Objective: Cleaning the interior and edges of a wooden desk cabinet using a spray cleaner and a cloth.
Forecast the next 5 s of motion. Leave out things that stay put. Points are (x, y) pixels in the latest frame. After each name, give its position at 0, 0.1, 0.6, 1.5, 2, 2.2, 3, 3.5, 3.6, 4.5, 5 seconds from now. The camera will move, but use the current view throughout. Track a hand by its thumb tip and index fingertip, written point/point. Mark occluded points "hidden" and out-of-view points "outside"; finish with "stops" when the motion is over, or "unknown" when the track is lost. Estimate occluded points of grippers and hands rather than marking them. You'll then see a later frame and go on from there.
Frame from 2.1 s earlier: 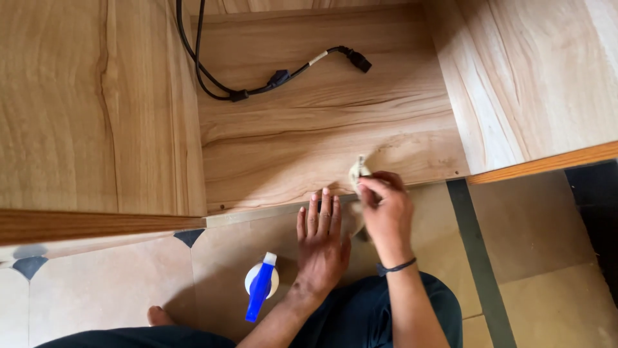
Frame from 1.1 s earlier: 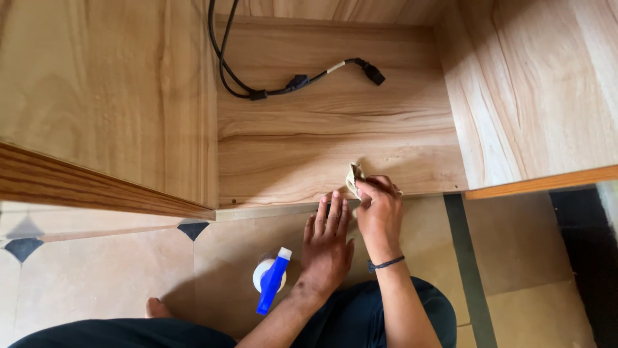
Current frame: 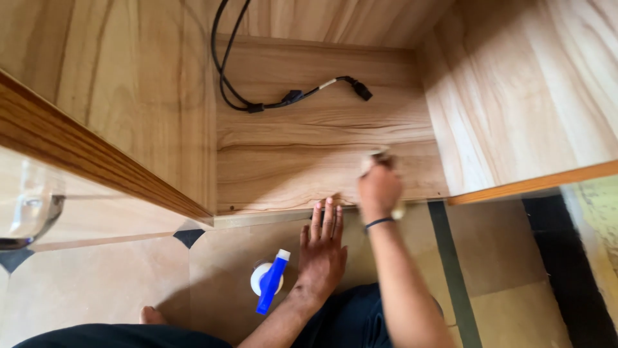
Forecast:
white spray bottle with blue trigger: (267, 280) (267, 280) (267, 280) (267, 280) (267, 280) (267, 280) (267, 280) (279, 281) (284, 289) outside outside
cream cleaning cloth: (379, 162) (341, 167) (399, 180) (404, 171) (370, 196) (400, 207) (332, 279) (331, 293) (327, 290) (335, 334) outside
left hand: (346, 250)/(339, 209) (343, 249)/(336, 212) (350, 249)/(338, 205) (348, 248)/(338, 206) (341, 249)/(339, 208) (340, 253)/(340, 211) (242, 324)/(226, 295) (294, 295)/(273, 242) (299, 301)/(280, 251) outside/(316, 334) outside
right hand: (369, 172)/(369, 167) (344, 180)/(340, 166) (388, 168)/(394, 161) (395, 173)/(397, 169) (377, 204)/(370, 189) (392, 205)/(402, 190) (354, 238)/(347, 224) (327, 253)/(317, 233) (320, 249)/(312, 230) (329, 297)/(316, 283) outside

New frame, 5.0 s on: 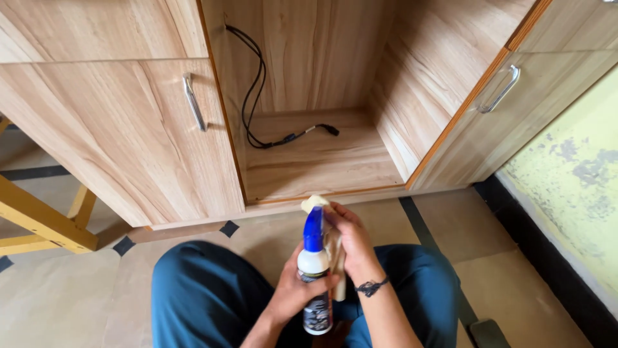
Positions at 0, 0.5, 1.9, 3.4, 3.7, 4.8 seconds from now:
white spray bottle with blue trigger: (314, 271) (348, 237) (335, 207) (339, 203) stops
cream cleaning cloth: (331, 240) (351, 198) (383, 171) (361, 160) (368, 161) (381, 166)
left hand: (337, 280)/(325, 240) (368, 245)/(358, 215) (344, 216)/(336, 200) (348, 213)/(341, 196) stops
right hand: (326, 210)/(319, 205) (364, 203)/(355, 197) (382, 176)/(380, 167) (364, 168)/(364, 156) (367, 169)/(362, 161) (382, 173)/(382, 161)

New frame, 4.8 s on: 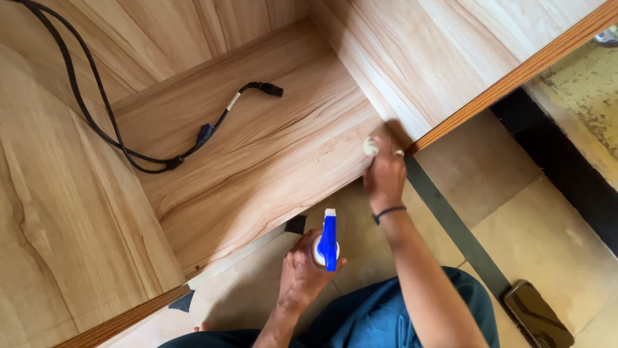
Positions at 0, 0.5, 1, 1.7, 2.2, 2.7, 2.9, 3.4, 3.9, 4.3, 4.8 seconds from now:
white spray bottle with blue trigger: (327, 248) (328, 244) (330, 247) (327, 245) (321, 244) (321, 244) (322, 245) (317, 244) (320, 247) (327, 244) (322, 236)
cream cleaning cloth: (373, 148) (350, 151) (327, 150) (316, 176) (301, 198) (344, 150) (330, 176) (333, 135) (366, 166) (381, 180) (310, 131)
left hand: (344, 261)/(326, 231) (345, 258)/(326, 227) (345, 261)/(328, 230) (344, 255)/(323, 226) (340, 250)/(317, 222) (340, 250)/(319, 225) (342, 250)/(322, 227) (337, 250)/(314, 223) (339, 253)/(317, 227) (343, 253)/(322, 223) (343, 241)/(315, 221)
right hand: (375, 159)/(372, 140) (362, 161)/(351, 144) (341, 156)/(331, 142) (314, 155)/(297, 139) (290, 171)/(268, 164) (348, 114)/(342, 100) (334, 152)/(325, 128) (342, 99)/(332, 81) (374, 127)/(371, 111) (395, 160)/(392, 145) (311, 137)/(303, 119)

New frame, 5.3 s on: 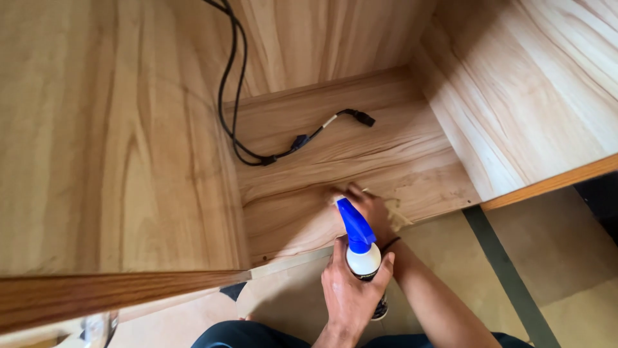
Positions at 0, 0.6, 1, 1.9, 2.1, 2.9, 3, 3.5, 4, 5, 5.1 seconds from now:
white spray bottle with blue trigger: (363, 258) (352, 265) (346, 266) (339, 261) (341, 264) (339, 262) (340, 262) (356, 298) (378, 343) outside (374, 336)
cream cleaning cloth: (392, 213) (337, 196) (346, 203) (351, 194) (351, 194) (320, 183) (315, 181) (396, 229) (403, 295) (399, 290) (399, 291)
left hand: (391, 257)/(358, 240) (379, 253)/(348, 241) (369, 250)/(341, 239) (372, 253)/(342, 238) (373, 255)/(343, 239) (369, 253)/(339, 232) (369, 251)/(340, 236) (376, 269)/(341, 247) (388, 308)/(354, 256) (386, 335)/(377, 288) (379, 325)/(367, 281)
right hand: (339, 194)/(338, 182) (282, 211)/(277, 199) (285, 221)/(277, 211) (295, 179)/(294, 164) (294, 181)/(293, 167) (266, 194)/(261, 179) (268, 205)/(255, 192) (328, 220)/(333, 195) (420, 265)/(414, 245) (413, 252)/(399, 247) (415, 251)/(400, 246)

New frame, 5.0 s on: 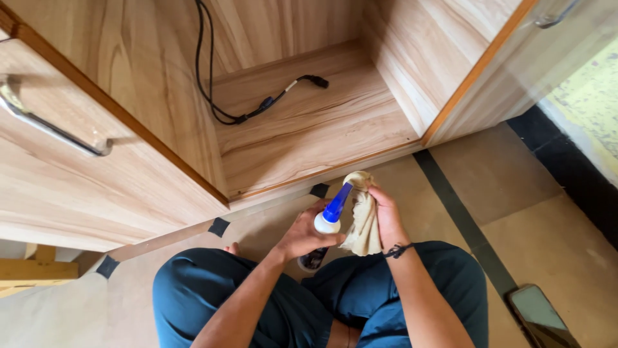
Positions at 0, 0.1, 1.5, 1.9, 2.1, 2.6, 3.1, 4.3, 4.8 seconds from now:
white spray bottle with blue trigger: (325, 225) (322, 222) (304, 190) (304, 190) (304, 190) (304, 190) (320, 223) (320, 222) (312, 221)
cream cleaning cloth: (362, 218) (361, 218) (396, 154) (392, 145) (393, 139) (383, 152) (366, 161) (338, 182) (331, 188)
right hand: (370, 185)/(360, 184) (372, 183)/(361, 182) (395, 142)/(405, 131) (393, 142)/(400, 127) (391, 137)/(399, 122) (384, 152)/(389, 137) (380, 161)/(375, 144) (345, 173)/(341, 167) (337, 178)/(330, 181)

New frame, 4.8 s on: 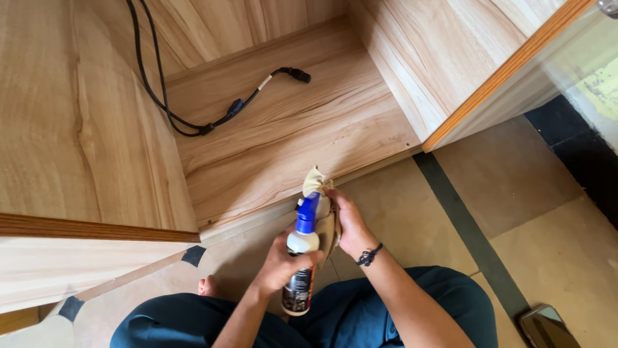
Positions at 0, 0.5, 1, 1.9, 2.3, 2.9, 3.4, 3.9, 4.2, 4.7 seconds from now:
white spray bottle with blue trigger: (302, 253) (300, 244) (303, 240) (302, 246) (305, 243) (309, 242) stops
cream cleaning cloth: (322, 200) (331, 196) (357, 188) (368, 181) (377, 179) (363, 190) (376, 180) (361, 190) (363, 187) (364, 184)
left hand: (320, 253)/(316, 230) (320, 248)/(305, 220) (322, 250)/(304, 229) (320, 256)/(301, 235) (322, 254)/(308, 233) stops
right hand: (328, 188)/(320, 192) (349, 181)/(345, 177) (374, 170)/(381, 172) (382, 165)/(388, 171) (403, 157)/(405, 161) (392, 168)/(395, 167) (400, 160)/(405, 159) (388, 166)/(389, 169) stops

